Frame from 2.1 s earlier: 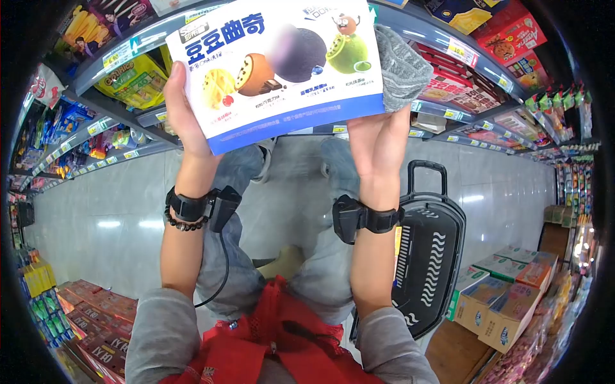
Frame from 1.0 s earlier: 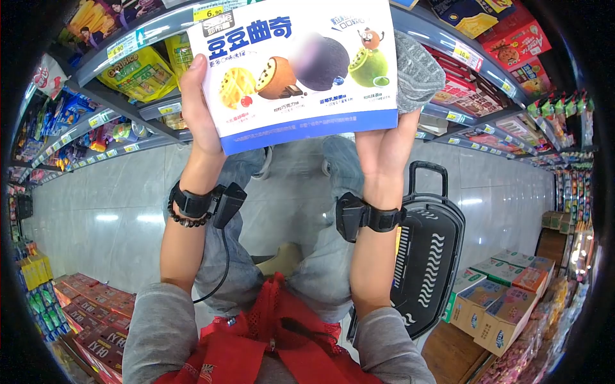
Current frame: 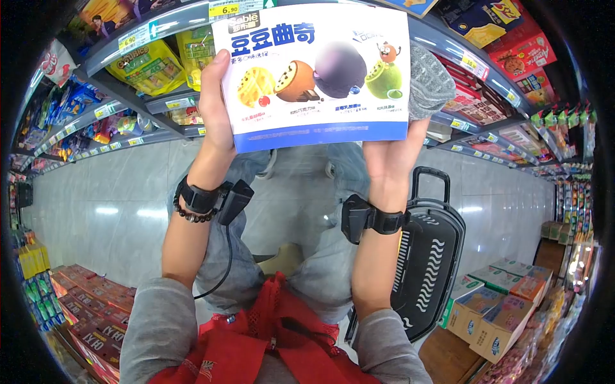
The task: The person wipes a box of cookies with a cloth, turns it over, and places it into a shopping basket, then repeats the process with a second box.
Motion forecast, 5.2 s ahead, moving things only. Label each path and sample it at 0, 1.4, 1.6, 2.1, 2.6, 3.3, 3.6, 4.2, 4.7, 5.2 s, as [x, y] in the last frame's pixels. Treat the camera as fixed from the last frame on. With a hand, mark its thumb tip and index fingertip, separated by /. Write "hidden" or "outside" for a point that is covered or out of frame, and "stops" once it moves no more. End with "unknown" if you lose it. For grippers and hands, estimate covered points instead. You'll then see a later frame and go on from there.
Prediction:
white and blue cookie box: [315, 77] [316, 79] [316, 77] [317, 77] [318, 77] [318, 77] [317, 77] [332, 78] [276, 95] [291, 102]
gray cloth: [430, 82] [430, 83] [430, 81] [431, 82] [431, 82] [429, 81] [433, 83] [440, 86] [308, 80] [335, 71]
left hand: [220, 53]/[257, 43] [222, 53]/[263, 45] [224, 53]/[262, 46] [226, 52]/[264, 46] [227, 53]/[266, 47] [228, 52]/[266, 46] [227, 52]/[265, 47] [249, 54]/[273, 51] [259, 73]/[285, 72] [206, 62]/[303, 57]

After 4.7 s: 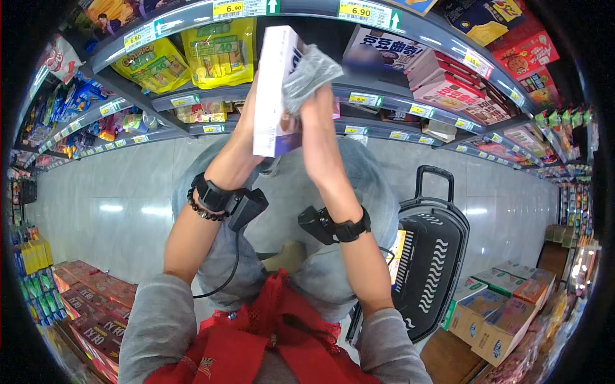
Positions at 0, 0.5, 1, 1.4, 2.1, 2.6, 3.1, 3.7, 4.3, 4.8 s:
white and blue cookie box: [280, 91] [293, 97] [275, 89] [276, 95] [297, 65] [273, 65] [268, 92] [331, 67] [370, 149] [366, 118]
gray cloth: [310, 77] [337, 67] [337, 74] [352, 81] [276, 123] [245, 142] [355, 101] [325, 129] [442, 132] [441, 109]
left hand: [263, 70]/[289, 69] [210, 58]/[305, 53] [179, 61]/[292, 22] [192, 73]/[300, 38] [168, 103]/[303, 40] [158, 114]/[288, 26] [197, 69]/[245, 49] [312, 84]/[306, 63] [351, 160]/[363, 127] [352, 131]/[369, 94]
right hand: [304, 97]/[316, 65] [341, 81]/[355, 45] [313, 97]/[370, 50] [320, 108]/[386, 54] [225, 184]/[310, 90] [217, 190]/[285, 99] [367, 96]/[386, 75] [323, 139]/[359, 116] [432, 147]/[455, 119] [448, 116]/[469, 77]

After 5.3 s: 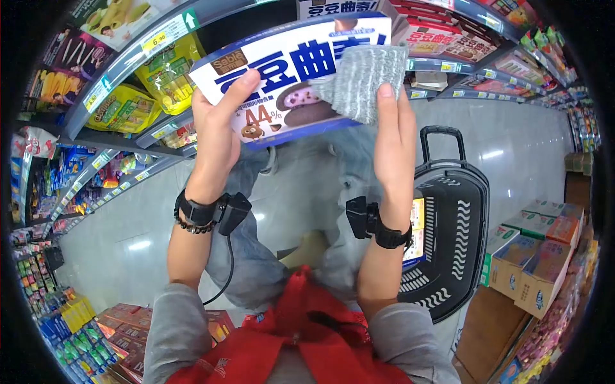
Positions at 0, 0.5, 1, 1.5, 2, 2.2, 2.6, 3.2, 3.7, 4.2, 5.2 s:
white and blue cookie box: [291, 84] [273, 90] [271, 76] [294, 78] [247, 133] [264, 135] [252, 140] [245, 84] [262, 97] [446, 299] [414, 269]
gray cloth: [365, 82] [341, 84] [418, 122] [402, 130] [293, 134] [297, 119] [323, 110] [292, 115] [353, 159] [449, 290] [429, 261]
left hand: [255, 79]/[251, 63] [223, 73]/[228, 63] [202, 70]/[225, 57] [252, 81]/[267, 79] [179, 90]/[249, 74] [237, 110]/[279, 71] [165, 112]/[238, 77] [149, 114]/[200, 71] [178, 143]/[217, 78] [366, 312]/[424, 278] [340, 149]/[347, 156]
right hand: [386, 85]/[377, 79] [345, 101]/[364, 72] [397, 113]/[353, 74] [363, 137]/[351, 103] [302, 132]/[313, 74] [290, 145]/[305, 84] [305, 107]/[353, 60] [276, 130]/[322, 87] [354, 135]/[405, 101] [421, 285]/[451, 245] [418, 262]/[437, 258]

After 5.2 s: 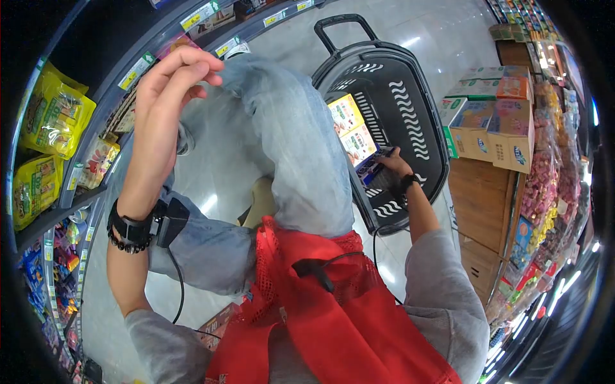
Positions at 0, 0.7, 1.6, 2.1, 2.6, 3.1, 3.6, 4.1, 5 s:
white and blue cookie box: outside outside outside outside outside [174, 17] [188, 32] [197, 40] [254, 77]
gray cloth: [387, 154] [378, 171] [391, 164] [239, 12] outside [193, 36] [136, 44] [146, 5] [190, 78]
left hand: [202, 64]/[217, 70] [223, 77]/[235, 86] [239, 90]/[251, 95] [242, 104]/[248, 106] [190, 49]/[199, 52] [174, 60]/[151, 13] [172, 58]/[177, 39] [178, 84]/[176, 42] [178, 71]/[205, 46]
right hand: [376, 158]/[393, 148] [368, 144]/[374, 144] [386, 147]/[391, 145] [239, 9]/outside outside outside [181, 107]/[139, 60] [192, 15]/outside [232, 114]/[184, 72]

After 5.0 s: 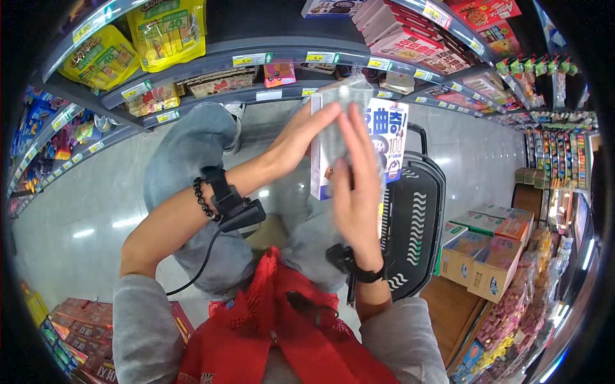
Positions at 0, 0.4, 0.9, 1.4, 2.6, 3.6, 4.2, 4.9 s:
white and blue cookie box: [362, 144] [358, 144] [363, 152] [381, 149] [383, 148] [345, 121] [333, 123] [318, 161]
gray cloth: [344, 120] [331, 124] [322, 131] [450, 114] [426, 126] [343, 167] [382, 109] [360, 115]
left hand: [333, 106]/[344, 99] [332, 115]/[340, 109] [345, 127]/[348, 114] [350, 175]/[378, 138] [362, 172]/[384, 140] [341, 99]/[370, 131] [340, 116]/[368, 114] [343, 154]/[386, 129]
right hand: [349, 161]/[348, 115] [334, 170]/[334, 128] [317, 181]/[350, 115] [460, 152]/[461, 135] [471, 160]/[444, 129] [311, 203]/[340, 162] [340, 164]/[372, 128] [452, 140]/[404, 110]

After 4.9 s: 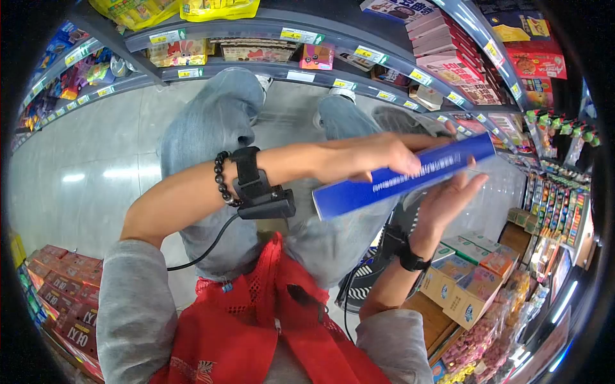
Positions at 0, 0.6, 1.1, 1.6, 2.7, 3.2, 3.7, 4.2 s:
white and blue cookie box: [404, 177] [395, 147] [391, 167] [446, 231] [376, 277] [376, 268] [364, 257] [363, 254]
gray cloth: [408, 127] [450, 171] [471, 148] hidden [395, 269] [400, 267] [360, 270] [362, 264]
left hand: [421, 174]/[442, 153] [378, 89]/[413, 119] [391, 121]/[414, 152] [421, 264]/[455, 222] [405, 225]/[418, 213] [402, 227]/[414, 217] [400, 227]/[412, 217] [398, 230]/[406, 223]
right hand: [487, 178]/[449, 135] [468, 176]/[460, 143] [463, 162]/[470, 151] [439, 246]/[456, 220] [389, 268]/[403, 274] [391, 264]/[398, 268] [368, 257]/[366, 261] [370, 246]/[372, 248]

